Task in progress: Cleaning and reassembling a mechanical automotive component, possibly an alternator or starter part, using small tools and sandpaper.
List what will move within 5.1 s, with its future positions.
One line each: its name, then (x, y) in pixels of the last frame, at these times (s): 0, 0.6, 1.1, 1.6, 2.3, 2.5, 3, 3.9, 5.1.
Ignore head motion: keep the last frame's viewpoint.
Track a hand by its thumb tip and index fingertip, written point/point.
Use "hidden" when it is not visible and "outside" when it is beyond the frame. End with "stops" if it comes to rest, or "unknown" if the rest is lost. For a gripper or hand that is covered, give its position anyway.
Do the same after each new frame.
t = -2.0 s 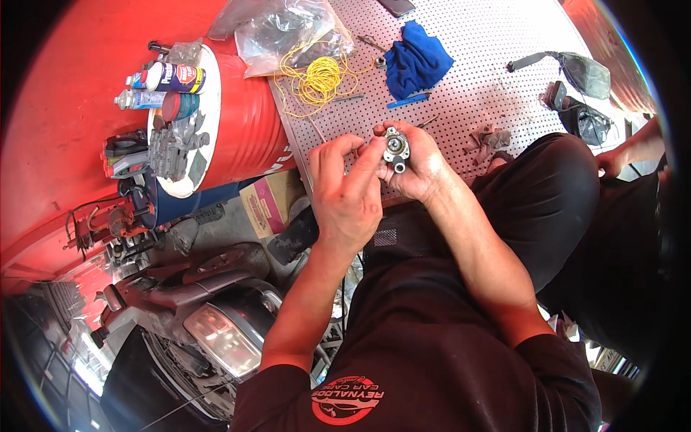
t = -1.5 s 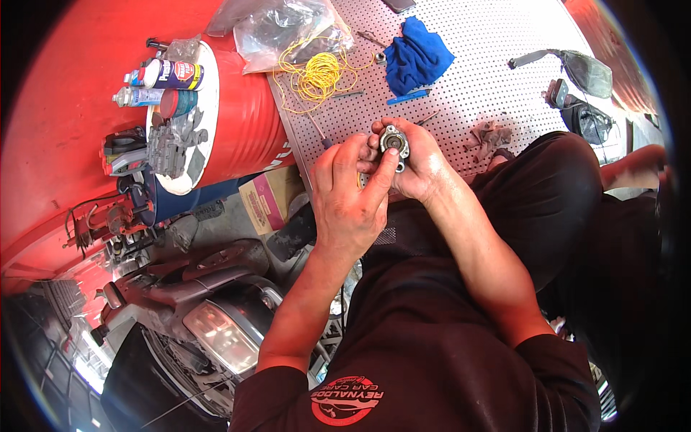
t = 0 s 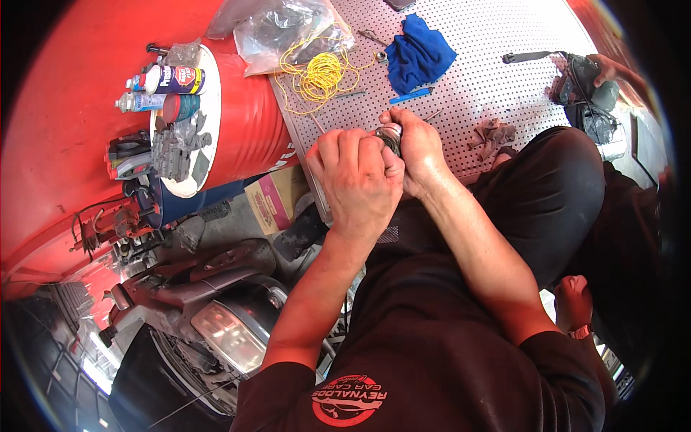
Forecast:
left hand: (379, 150)/(375, 149) (379, 149)/(372, 134) (378, 150)/(372, 142) (379, 151)/(373, 136) (381, 151)/(377, 148) (377, 152)/(371, 148) (364, 158)/(357, 150) (355, 151)/(345, 146) (388, 151)/(384, 144)

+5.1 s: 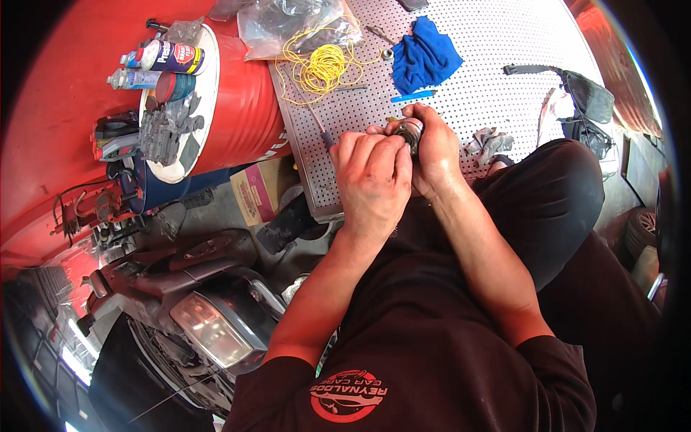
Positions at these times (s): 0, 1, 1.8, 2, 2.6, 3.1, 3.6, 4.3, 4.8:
metal cylindrical automotive part: (408, 134) (421, 146) (485, 134) (489, 139) (482, 137) (475, 154) (476, 156) (475, 151) (472, 150)
left hand: (401, 149)/(398, 141) (424, 132)/(432, 120) (466, 132)/(476, 130) (462, 136)/(467, 135) (409, 155)/(410, 150) (378, 145)/(376, 139) (375, 139)/(376, 135) (367, 171)/(364, 166) (361, 229)/(356, 228)
right hand: (416, 106)/(405, 115) (426, 114)/(426, 108) (513, 104)/(495, 101) (506, 119)/(491, 118) (497, 129)/(488, 129) (486, 144)/(484, 140) (487, 145)/(484, 140) (476, 131)/(471, 136) (470, 129)/(470, 131)

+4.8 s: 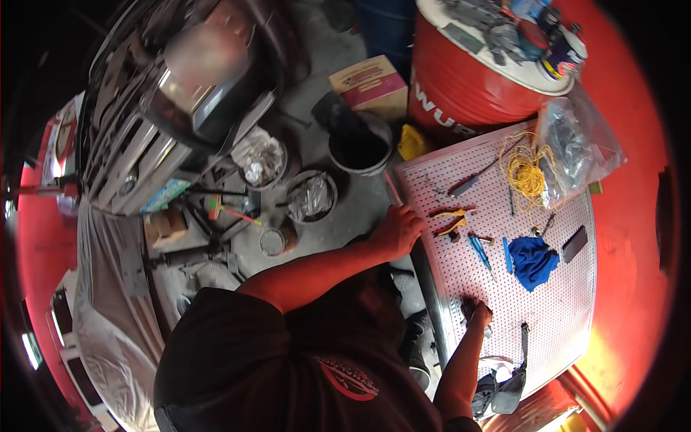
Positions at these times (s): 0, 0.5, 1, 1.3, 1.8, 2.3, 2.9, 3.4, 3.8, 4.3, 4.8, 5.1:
round tin with red lid: (531, 40) (531, 40) (534, 35) (532, 43) (535, 33) (517, 309) (518, 303) stops
left hand: (420, 236)/(423, 232) (408, 224)/(412, 216) (346, 110)/(346, 103) (333, 100)/(333, 94) (357, 81)/(357, 78) (453, 177)/(459, 175) (524, 303)/(526, 306) (498, 269)/(502, 266) (456, 231)/(463, 225) (450, 234)/(468, 217) (440, 189)/(444, 185) (448, 186)/(452, 182)
right hand: (483, 302)/(480, 301) (503, 285)/(517, 291) (523, 38)/(536, 22) (533, 46)/(533, 19) (567, 79)/(571, 25) (508, 318)/(538, 308) (477, 337)/(490, 342) (502, 331)/(508, 332) (464, 270)/(471, 267) (476, 268)/(491, 261) (495, 246)/(501, 250) (497, 237)/(497, 243)

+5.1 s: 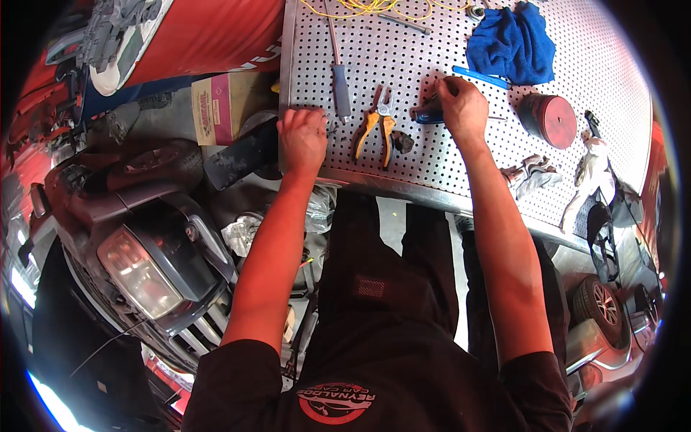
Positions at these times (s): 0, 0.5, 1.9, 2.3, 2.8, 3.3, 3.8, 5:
brass-headed plunger pin: (443, 86) (512, 141) (570, 123) stops
left hand: (324, 120)/(321, 112) (338, 136)/(335, 124) (563, 110)/(569, 111) (505, 54)/(506, 44) (324, 131)/(318, 124) (358, 123)/(354, 117) (567, 120)/(569, 107) unknown
right hand: (435, 83)/(447, 83) (528, 137)/(530, 135) (578, 156)/(574, 151) (560, 176)/(562, 172) (544, 188)/(545, 184) (534, 204)/(536, 200) (537, 213)/(540, 207) (543, 225)/(546, 221)

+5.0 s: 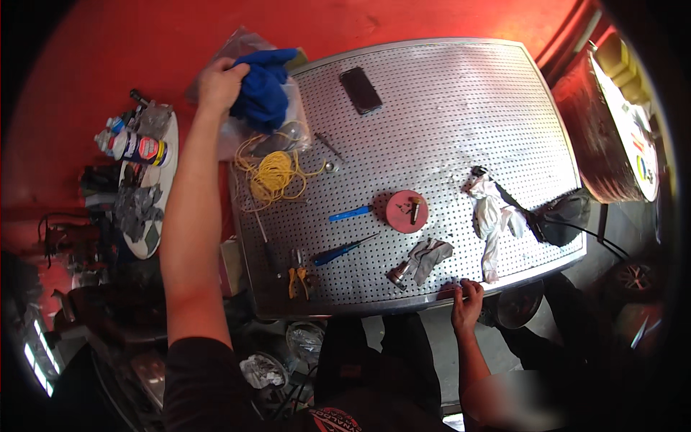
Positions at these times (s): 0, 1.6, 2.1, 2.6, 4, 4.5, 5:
blue cloth: (260, 89) (432, 85) stops
dirty grey rag: (429, 258) (429, 258) (429, 258) (429, 258) (513, 229) (473, 165) (428, 156)
white rag: (492, 218) (506, 206) (538, 216) (506, 237) (519, 231) stops
left hand: (251, 68)/(249, 70) (296, 311)/(289, 297) (309, 311)/(302, 296) (348, 322)/(340, 311) (477, 248)/(468, 234) (456, 167)/(454, 157) (406, 159)/(398, 150)
right hand: (460, 290)/(464, 284) (537, 185)/(539, 186) (575, 201)/(573, 193) (510, 227)/(502, 215) (563, 189)/(551, 186) (504, 109)/(495, 113) (451, 159)/(449, 154)

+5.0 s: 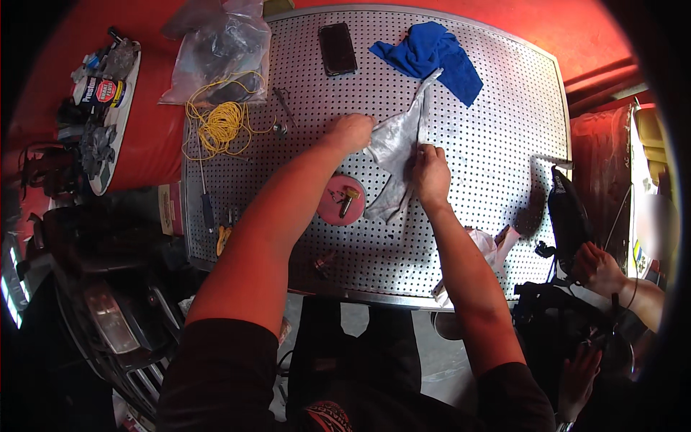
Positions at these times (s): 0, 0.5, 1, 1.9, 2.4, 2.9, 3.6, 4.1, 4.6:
round tin with red lid: (341, 201) (341, 201) (341, 201) (341, 201) (341, 201) (341, 201) (344, 199) (318, 197) (302, 198)
brass-headed plunger pin: (348, 201) (348, 201) (377, 191) (388, 158) stops
dirty grey rag: (398, 146) (374, 146) stops
small dark screws: (337, 195) (337, 195) (342, 188) (353, 177) (338, 191) (338, 191) hidden hidden hidden
left hand: (375, 140)/(370, 128) (341, 156)/(337, 141) (340, 202)/(353, 189) (358, 178)/(359, 174) (381, 135)/(386, 131) (344, 142)/(340, 136) (332, 204)/(335, 197) (305, 203)/(309, 194) (290, 200)/(294, 193)
right hand: (427, 157)/(428, 150) (369, 208)/(390, 193) (385, 185)/(393, 179) (403, 190)/(413, 175) (378, 210)/(385, 195) (380, 201)/(391, 182) (353, 214)/(365, 199) (316, 215)/(335, 201) (289, 221)/(325, 184)

